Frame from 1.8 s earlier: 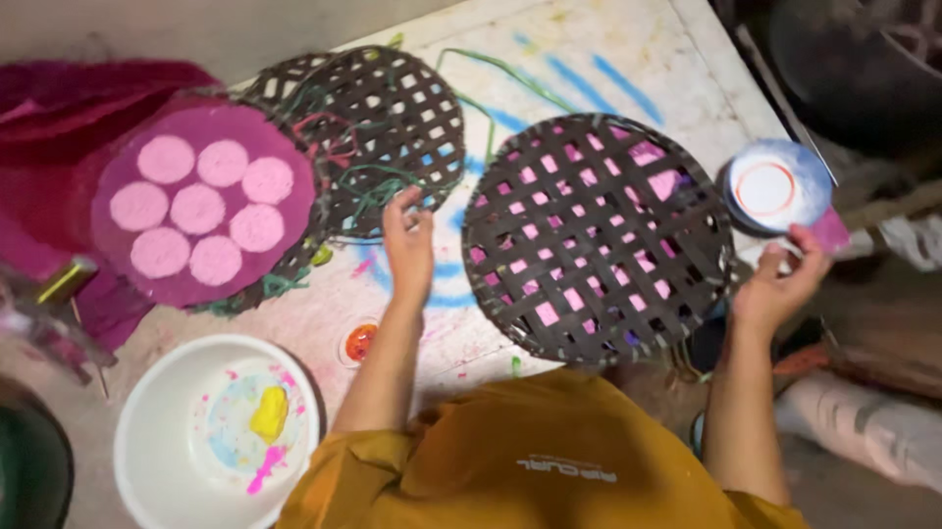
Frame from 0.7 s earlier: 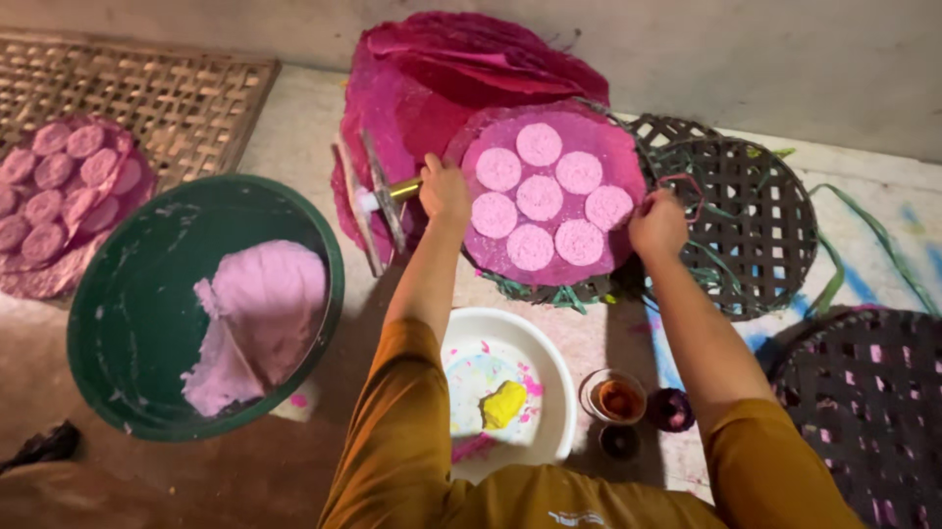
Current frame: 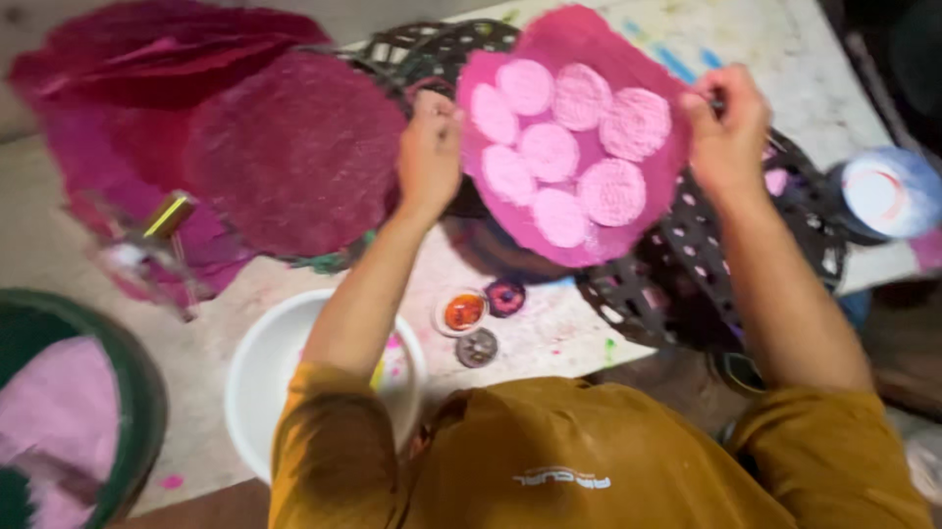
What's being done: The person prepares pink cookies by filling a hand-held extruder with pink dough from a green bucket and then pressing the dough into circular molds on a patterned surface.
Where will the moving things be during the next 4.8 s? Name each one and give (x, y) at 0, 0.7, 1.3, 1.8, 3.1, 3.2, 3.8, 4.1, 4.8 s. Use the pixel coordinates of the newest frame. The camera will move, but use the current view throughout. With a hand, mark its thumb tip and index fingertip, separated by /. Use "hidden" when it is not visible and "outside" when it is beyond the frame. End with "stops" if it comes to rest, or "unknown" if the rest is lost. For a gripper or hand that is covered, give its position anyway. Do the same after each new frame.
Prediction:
pink mesh sheet with eight dough rounds: (567, 144) (672, 226) stops
round woven tray with magenta mesh liner: (302, 159) (302, 159) (302, 159) (302, 159) (302, 159) (302, 159) (313, 166) (317, 140) (331, 291)
white plastic bowl: (316, 385) (316, 385) (316, 385) (316, 385) (316, 385) (316, 385) (314, 392) (276, 398) hidden
small purple cup: (505, 297) (505, 297) (640, 210) (722, 148) (739, 186) (739, 186) hidden hidden hidden
small dark purple cup: hidden hidden hidden hidden (705, 299) (688, 309) (612, 352) stops
white ring mold: (461, 313) (461, 313) (461, 313) (461, 313) (461, 313) (461, 313) (461, 313) (461, 313) (466, 263)
left hand: (459, 113)/(449, 113) (549, 207)/(547, 188) (521, 330)/(508, 285) (528, 327)/(512, 287) (479, 338)/(462, 306) (442, 343)/(425, 318) (253, 450)/(231, 437) (222, 436)/(209, 414) (238, 387)/(224, 365)
right hand: (687, 104)/(700, 100) (704, 257)/(707, 232) (623, 235)/(644, 191) (684, 174)/(728, 141) (663, 339)/(684, 284) (617, 298)/(625, 261) (412, 167)/(418, 166) (419, 146)/(415, 133) (472, 251)/(473, 249)

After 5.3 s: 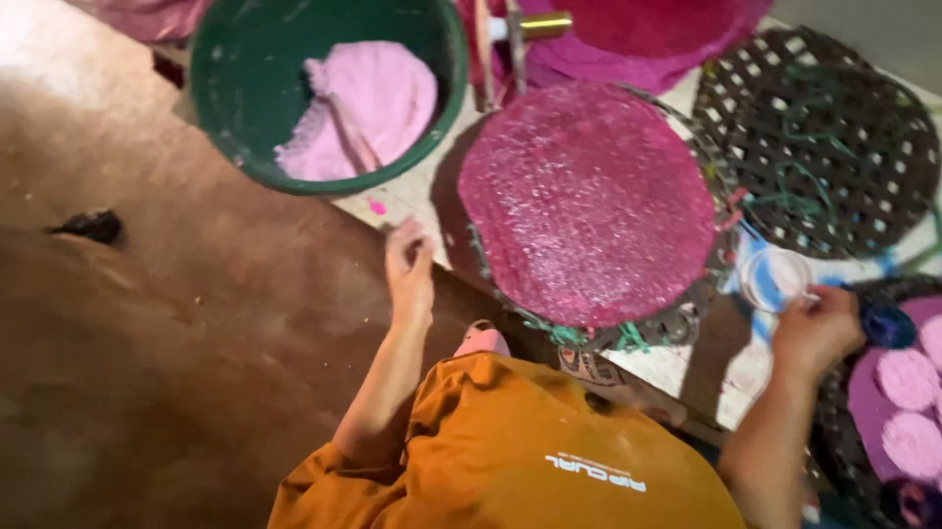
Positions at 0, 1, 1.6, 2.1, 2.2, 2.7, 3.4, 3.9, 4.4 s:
white ring mold: (774, 279) (391, 169) (391, 169) (391, 169) (391, 169) (391, 169) (391, 169) (421, 194) (415, 138)
metal dough extruder with brass barrel: (518, 28) (459, 3) (429, 190) (417, 175) (421, 178) (427, 161) (451, 169) (556, 188) (550, 198)
wooden extruder plunger with white piston: (486, 29) outside (463, 174) (430, 150) (439, 154) (437, 140) (466, 153) (579, 209) (577, 209)
left hand: (430, 240)/(411, 218) (239, 178)/(242, 165) (355, 19)/(384, 43) (338, 17)/(356, 52) (355, 31)/(371, 66) outside/(372, 36) (388, 15)/(399, 53) (423, 253)/(453, 159) (450, 214)/(453, 96)
right hand: (806, 300)/(809, 293) (431, 47)/(448, 59) (511, 224)/(497, 272) (457, 186)/(469, 237) (461, 187)/(474, 239) (462, 181)/(478, 206) (488, 184)/(505, 208) (558, 263)/(542, 251) (545, 258)/(550, 253)

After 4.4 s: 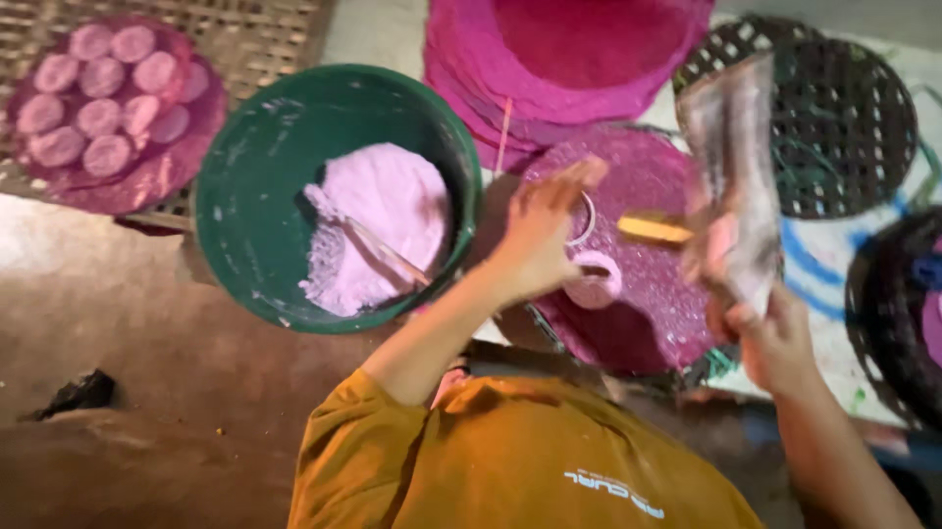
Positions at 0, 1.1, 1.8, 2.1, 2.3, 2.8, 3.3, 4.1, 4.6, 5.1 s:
white ring mold: (565, 217) (512, 236) stops
metal dough extruder with brass barrel: (695, 235) (204, 330) (170, 255) (168, 248) (165, 247) (236, 249) (274, 256) (238, 206) (282, 256) (270, 255)
wooden extruder plunger with white piston: (743, 242) (401, 262) (167, 175) (164, 161) (162, 162) (259, 149) (309, 184) (225, 126) (314, 190) (297, 182)
wooden-handled dough spatula: (386, 253) (386, 253) (399, 197) (363, 248) (373, 280) (421, 216) (408, 229) (371, 245) (392, 226) (355, 208)
left hand: (598, 277)/(586, 166) (200, 356)/(245, 325) (203, 231)/(154, 200) (199, 231)/(147, 198) (196, 227)/(145, 195) (260, 239)/(227, 189) (273, 242)/(261, 209) (255, 210)/(203, 157) (288, 241)/(276, 204) (262, 257)/(262, 249)
right hand: (735, 301)/(717, 290) (459, 236)/(467, 234) (355, 215)/(367, 213) (350, 262)/(345, 260) (371, 300)/(328, 295) (413, 234)/(403, 222) (349, 265)/(331, 253) (350, 261)/(334, 230) (302, 269)/(288, 251) (264, 237)/(258, 225)

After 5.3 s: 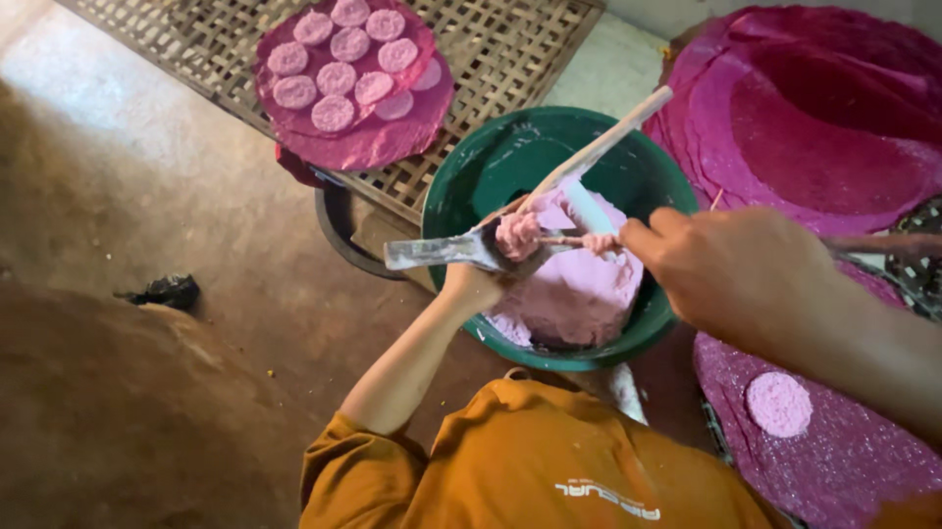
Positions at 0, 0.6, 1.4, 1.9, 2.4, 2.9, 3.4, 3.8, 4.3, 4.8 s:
white ring mold: (785, 318) (785, 318) (785, 318) (785, 318) (785, 318) (785, 318) (785, 318) (785, 318) (785, 318) (776, 356)
metal dough extruder with brass barrel: (515, 238) (532, 244) (543, 241) (497, 189) (498, 159) (673, 309) (854, 442) (914, 457) outside outside
wooden extruder plunger with white piston: (574, 185) (599, 182) (602, 182) (525, 116) (521, 94) (838, 286) outside outside outside outside
wooden-handled dough spatula: (648, 242) (664, 255) (666, 265) (573, 273) (582, 279) (550, 254) stops
left hand: (503, 223)/(523, 204) (538, 260)/(542, 211) (553, 235)/(553, 177) (512, 196)/(494, 156) (515, 179)/(496, 136) (680, 367)/(713, 321) (897, 488)/(894, 448) outside/(941, 466) (800, 316)/(810, 260) (726, 377)/(768, 335)
right hand: (670, 261)/(641, 240) (620, 273)/(614, 256) (598, 273)/(591, 252) (590, 300)/(582, 265) (602, 304)/(595, 272) (888, 282)/(873, 205) outside outside outside outside

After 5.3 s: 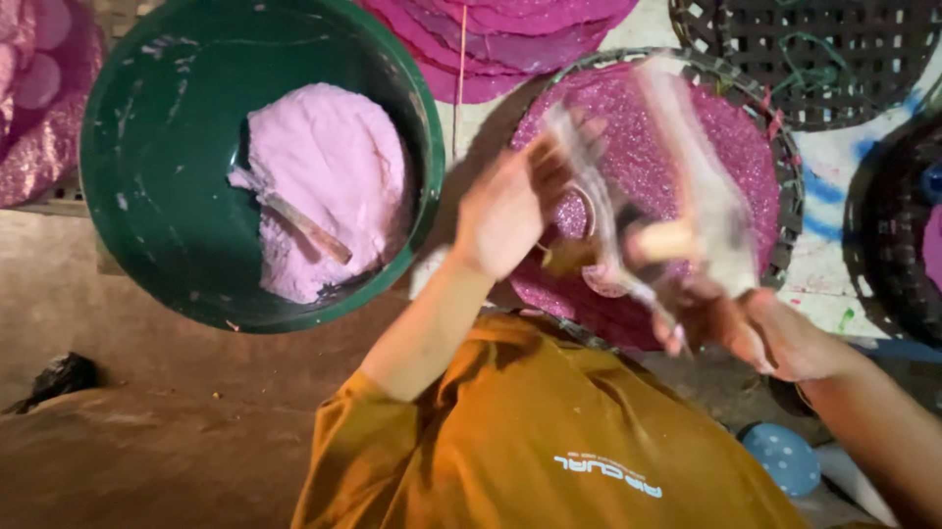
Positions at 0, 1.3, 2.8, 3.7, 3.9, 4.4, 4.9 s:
white ring mold: (567, 215) (567, 215) (594, 205) (590, 149) stops
metal dough extruder with brass barrel: (611, 235) (611, 163) (777, 134) (601, 125) (594, 136) (600, 120) (611, 117)
wooden extruder plunger with white piston: (706, 228) (656, 139) (872, 159) (626, 93) (619, 107) (619, 89) (634, 86)
left hand: (525, 153)/(579, 123) (492, 50)/(528, 52) (593, 251)/(597, 137) (459, 1)/(503, 29) (463, 30)/(501, 56) outside/(505, 28) outside/(530, 20)
right hand: (759, 300)/(657, 291) (696, 175)/(695, 199) (917, 222)/(787, 179) (676, 114)/(684, 163) (666, 127)/(688, 181) (658, 122)/(660, 133) (684, 109)/(685, 125)

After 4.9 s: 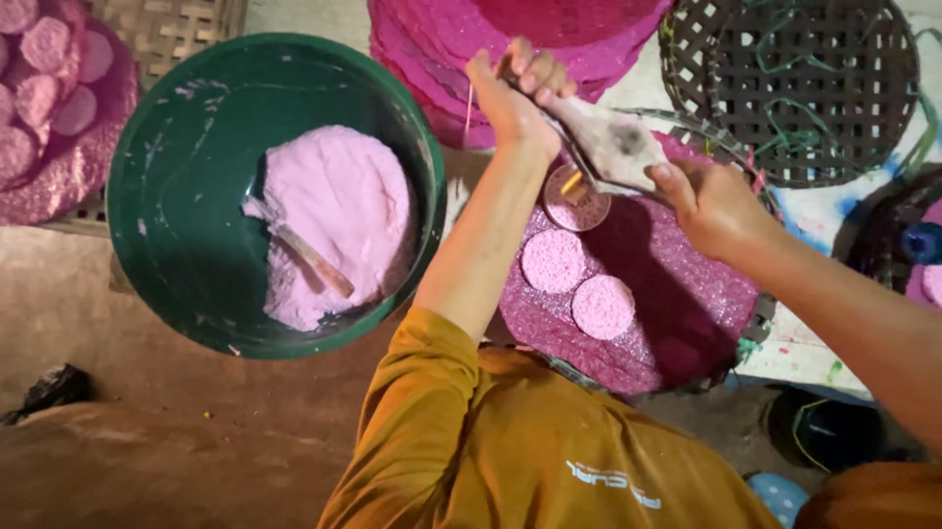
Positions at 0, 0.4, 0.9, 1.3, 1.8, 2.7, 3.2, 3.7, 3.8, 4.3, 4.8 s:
white ring mold: (577, 197) (577, 197) (595, 193) (607, 177) (721, 125) (665, 171) stops
metal dough extruder with brass barrel: (596, 169) (614, 162) (734, 124) (807, 143) (920, 147) (451, 373) (158, 308) (161, 315) (167, 312) (156, 296) (270, 283)
wooden extruder plunger with white piston: (618, 143) (639, 142) (777, 122) (852, 145) outside (670, 442) (162, 186) (138, 224) (145, 221) (140, 210) (282, 202)
wooden-handled dough spatula: (313, 260) (313, 260) (313, 260) (313, 260) (313, 260) (313, 260) (313, 260) (366, 177) (362, 197) (378, 302) (343, 238)
left hand: (493, 48)/(522, 77) (522, 69)/(580, 91) (568, 213)/(585, 180) (616, 209)/(611, 141) (744, 171)/(753, 51) (449, 396)/(465, 363) (217, 297)/(205, 273) (190, 277)/(132, 259) (191, 278)/(125, 249) (180, 271)/(126, 242) (299, 303)/(242, 243)
right hand: (665, 167)/(668, 180) (682, 169)/(676, 198) (802, 168)/(748, 206) (870, 202)/(788, 211) outside/(883, 217) (739, 467)/(713, 417) (320, 223)/(303, 168) (367, 195)/(353, 182) (371, 211)/(339, 198) (414, 313)/(362, 300) (354, 264)/(340, 258)

